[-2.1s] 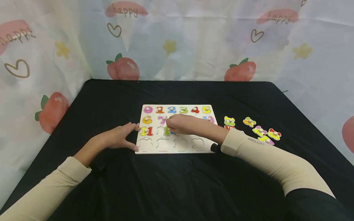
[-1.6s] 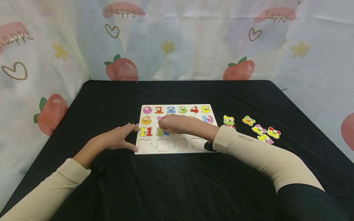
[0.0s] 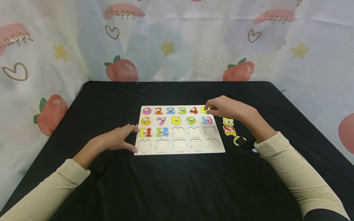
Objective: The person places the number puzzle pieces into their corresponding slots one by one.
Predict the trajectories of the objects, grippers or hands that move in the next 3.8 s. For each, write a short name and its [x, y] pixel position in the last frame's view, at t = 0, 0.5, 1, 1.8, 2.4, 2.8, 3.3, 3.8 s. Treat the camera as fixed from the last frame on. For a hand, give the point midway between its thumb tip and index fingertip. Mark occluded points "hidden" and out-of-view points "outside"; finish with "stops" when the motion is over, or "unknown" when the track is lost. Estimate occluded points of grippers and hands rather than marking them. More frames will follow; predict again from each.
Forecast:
yellow and green number 13 piece: [228, 122] [228, 122] [228, 122] [227, 118] [212, 126] [197, 130] [186, 132] [178, 132]
right hand: [213, 113] [236, 115] unknown

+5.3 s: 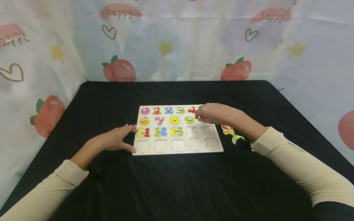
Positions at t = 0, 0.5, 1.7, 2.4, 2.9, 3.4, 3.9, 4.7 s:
pink and yellow number 14 piece: [256, 129] [256, 129] hidden [217, 127] [200, 132] [193, 131] stops
right hand: [204, 121] [233, 120] unknown

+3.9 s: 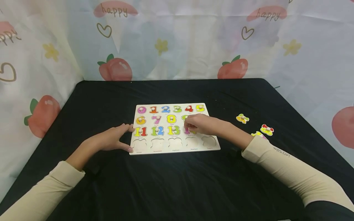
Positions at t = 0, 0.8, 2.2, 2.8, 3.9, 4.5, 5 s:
orange and red number 15 piece: [225, 128] [225, 128] [218, 127] [210, 129] [205, 129] stops
right hand: [193, 132] [221, 120] [224, 126] [217, 130] [212, 130] [245, 115] unknown

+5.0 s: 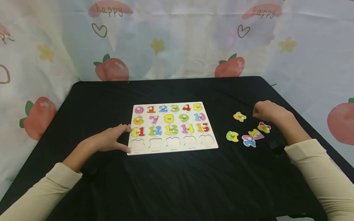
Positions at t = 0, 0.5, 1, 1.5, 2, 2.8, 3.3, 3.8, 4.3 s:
green and orange number 16 piece: [240, 117] [239, 116] [234, 115] [215, 116] [196, 125] [162, 144] [145, 146] [137, 146] [137, 145]

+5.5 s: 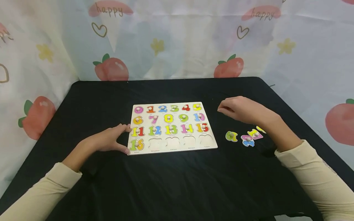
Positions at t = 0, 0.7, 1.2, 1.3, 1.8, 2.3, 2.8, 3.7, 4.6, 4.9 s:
yellow and pink number 17 piece: [255, 134] [255, 134] [255, 134] [255, 134] [253, 135] [253, 130] [229, 130] [189, 140] [159, 143] [155, 143]
right hand: [225, 115] [243, 124] [249, 129] [254, 130] [259, 137] [258, 129] [236, 128] [198, 140] [166, 143] [162, 144]

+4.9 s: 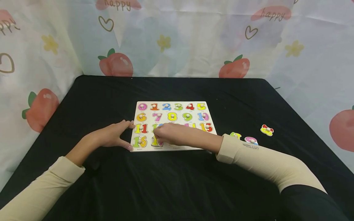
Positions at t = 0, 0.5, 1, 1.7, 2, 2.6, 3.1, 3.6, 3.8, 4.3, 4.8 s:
red and yellow number 18 piece: [267, 130] [267, 130] [267, 130] [267, 130] [267, 130] [267, 130] [267, 130] [259, 125] [247, 123] [214, 129] [188, 140]
right hand: [165, 142] [166, 143] [168, 141] [217, 127] [231, 126] [267, 125] [271, 129] [265, 125] [251, 123] [220, 130] [194, 140]

